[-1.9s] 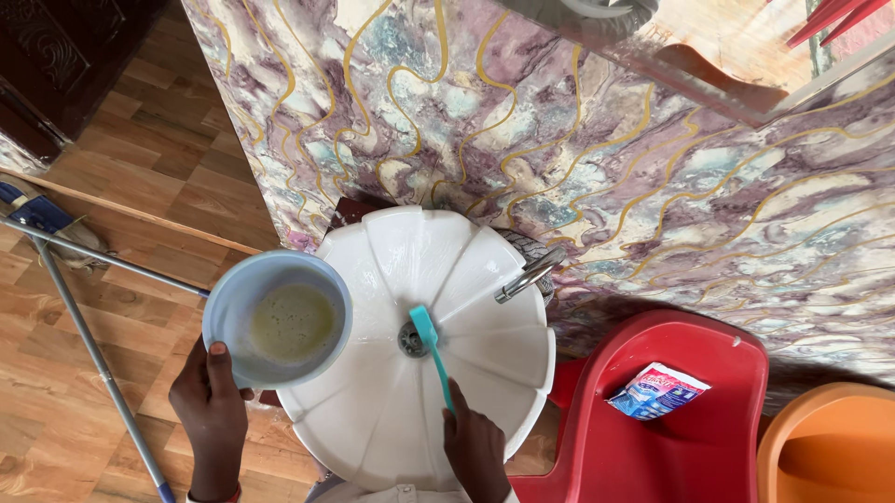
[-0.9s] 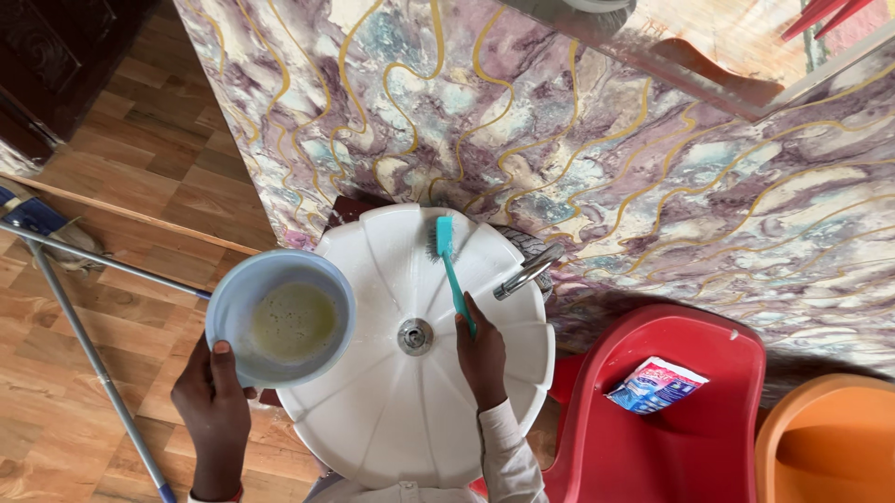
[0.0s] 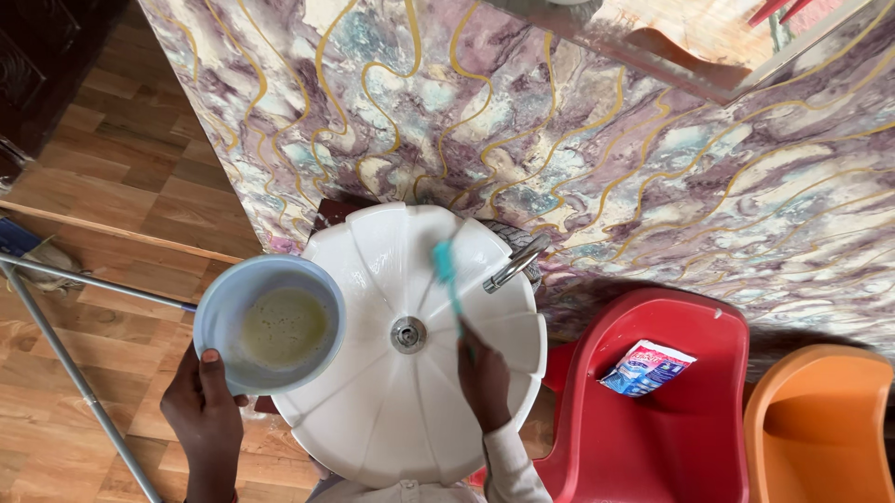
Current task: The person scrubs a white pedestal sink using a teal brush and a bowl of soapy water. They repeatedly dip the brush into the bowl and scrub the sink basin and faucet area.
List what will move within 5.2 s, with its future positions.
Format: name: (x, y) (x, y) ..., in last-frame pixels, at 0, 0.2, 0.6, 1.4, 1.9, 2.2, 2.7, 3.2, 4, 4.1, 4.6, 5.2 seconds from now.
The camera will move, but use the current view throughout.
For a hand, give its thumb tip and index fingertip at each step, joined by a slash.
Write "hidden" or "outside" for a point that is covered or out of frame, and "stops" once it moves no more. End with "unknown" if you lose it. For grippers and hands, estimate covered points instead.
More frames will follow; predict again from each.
teal scrub brush: (454, 295) (426, 343) (438, 288) (447, 319) (493, 316) (493, 282) (510, 311) (500, 272) (514, 342) (511, 344) (501, 387) (535, 381)
right hand: (460, 341)/(461, 317) (434, 386)/(436, 357) (440, 334)/(443, 307) (474, 363)/(468, 344) (514, 362)/(507, 333) (513, 330)/(508, 302) (523, 356)/(521, 327) (529, 309)/(516, 285) (517, 382)/(524, 357) (516, 388)/(521, 362) (530, 399)/(532, 391) (566, 399)/(577, 391)

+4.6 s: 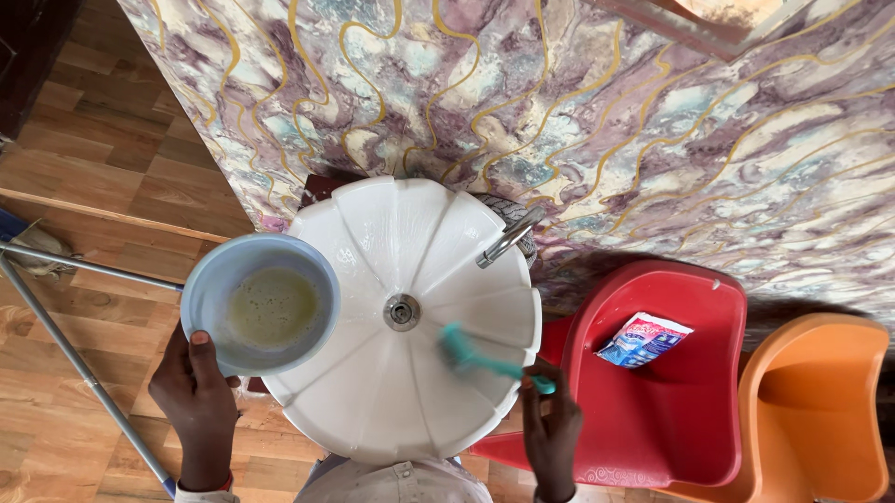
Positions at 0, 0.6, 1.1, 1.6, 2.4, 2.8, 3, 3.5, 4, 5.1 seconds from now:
teal scrub brush: (498, 366) (533, 359) (555, 338) (546, 356) (501, 374) (522, 356) (512, 353) (534, 337) (494, 316) (510, 332)
right hand: (527, 378)/(529, 369) (564, 377)/(575, 369) (581, 356)/(590, 348) (588, 354)/(593, 344) (542, 363)/(549, 353) (558, 358)/(561, 344) (540, 358)/(542, 340) (565, 333)/(567, 322) (510, 319)/(510, 304) (539, 355)/(545, 342)

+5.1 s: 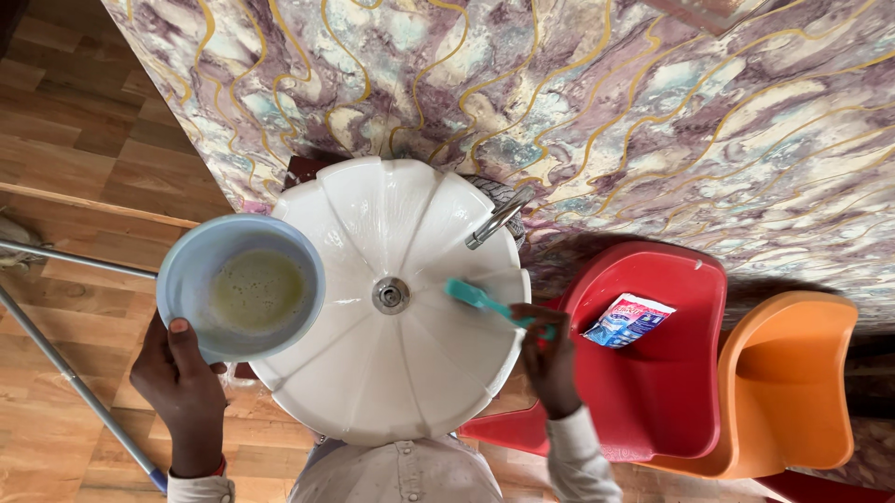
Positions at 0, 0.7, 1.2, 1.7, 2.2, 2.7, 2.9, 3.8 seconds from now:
teal scrub brush: (502, 310) (543, 321) (509, 296) (484, 357) (497, 335) (503, 344) (516, 374) (422, 349)
right hand: (532, 331)/(537, 318) (569, 335)/(579, 331) (542, 318)/(544, 308) (492, 408)/(495, 408) (497, 393)/(498, 393) (530, 379)/(536, 379) (567, 375)/(571, 372) (432, 385)/(445, 371)

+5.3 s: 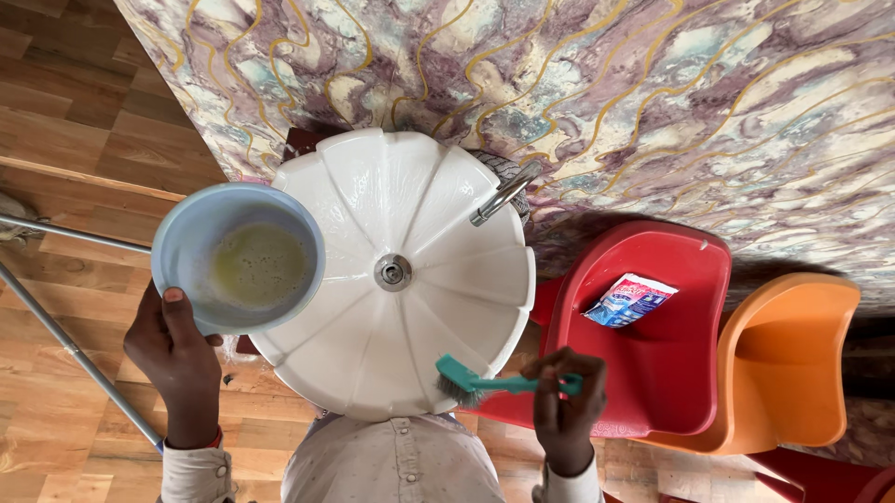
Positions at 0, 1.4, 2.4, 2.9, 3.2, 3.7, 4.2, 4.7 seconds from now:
teal scrub brush: (506, 383) (490, 374) (417, 321) (417, 304) (411, 315) (348, 262) (386, 283) (406, 305)
left hand: (169, 284)/(182, 264) (161, 288)/(178, 267) (163, 290)/(178, 270) (164, 292)/(186, 279) (162, 290)/(184, 281) (187, 301)/(193, 284) (181, 302)/(190, 289) (171, 300)/(184, 290)
right hand: (550, 367)/(558, 365) (533, 356)/(534, 353) (451, 347)/(448, 336) (441, 338)/(445, 315) (433, 361)/(432, 335) (397, 321)/(385, 286) (428, 297)/(403, 295) (434, 344)/(429, 318)

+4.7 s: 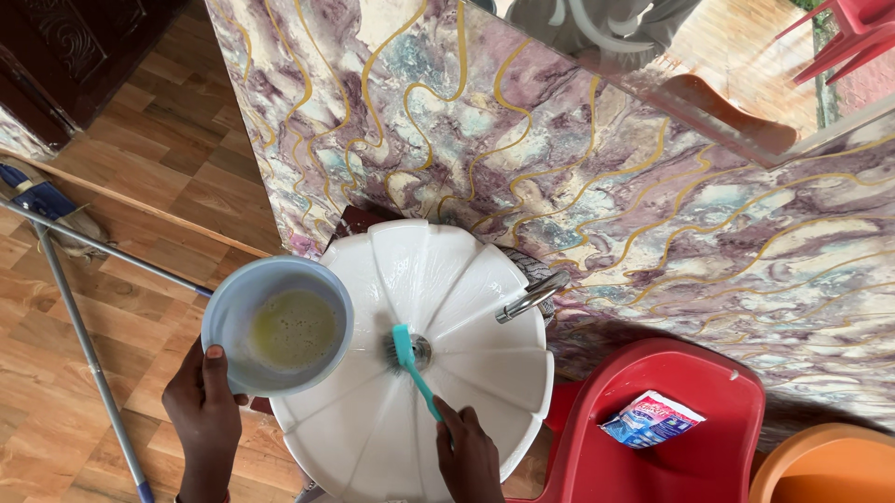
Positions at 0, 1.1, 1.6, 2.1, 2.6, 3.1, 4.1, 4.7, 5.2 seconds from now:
teal scrub brush: (420, 380) (375, 302) (412, 348) (423, 358) (427, 313) (434, 289) (418, 380) (433, 366) (463, 311)
left hand: (212, 342)/(224, 332) (218, 344)/(226, 332) (214, 344)/(224, 332) (217, 340)/(222, 325) (213, 339)/(217, 324) (214, 339)/(217, 322) (204, 330)/(213, 311) (212, 331)/(209, 319) (208, 333)/(206, 322)
right hand: (439, 427)/(439, 399) (391, 365)/(392, 331) (430, 408)/(430, 372) (424, 415)/(432, 378) (425, 370)/(433, 335) (434, 345)/(442, 314) (425, 436)/(427, 399) (437, 424)/(440, 384) (465, 364)/(472, 334)

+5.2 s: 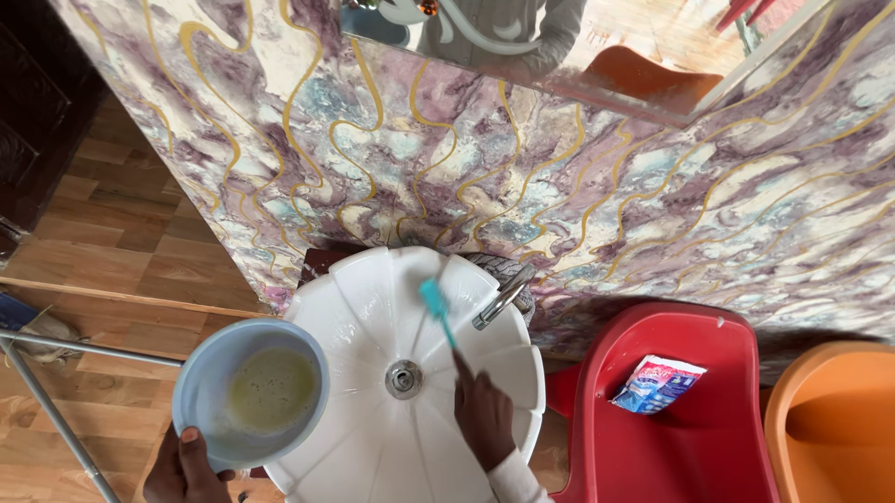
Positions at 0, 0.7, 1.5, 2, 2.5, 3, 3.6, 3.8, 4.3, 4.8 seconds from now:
teal scrub brush: (447, 330) (429, 396) (419, 386) (380, 438) (383, 426) (413, 367) (423, 352) (362, 387) (378, 342) (442, 388)
left hand: (188, 422)/(187, 409) (186, 426)/(186, 404) (192, 428)/(193, 405) (195, 427)/(196, 405) (194, 429)/(192, 408) (207, 427)/(199, 405) (202, 424)/(204, 403) (200, 420)/(198, 401) (193, 425)/(207, 407) (189, 425)/(200, 400)
right hand: (460, 383)/(461, 351) (453, 442)/(446, 414) (438, 441)/(436, 408) (412, 476)/(403, 443) (417, 479)/(407, 440) (432, 422)/(432, 387) (439, 403)/(440, 369) (396, 444)/(388, 409) (397, 399)/(393, 370) (453, 437)/(452, 402)

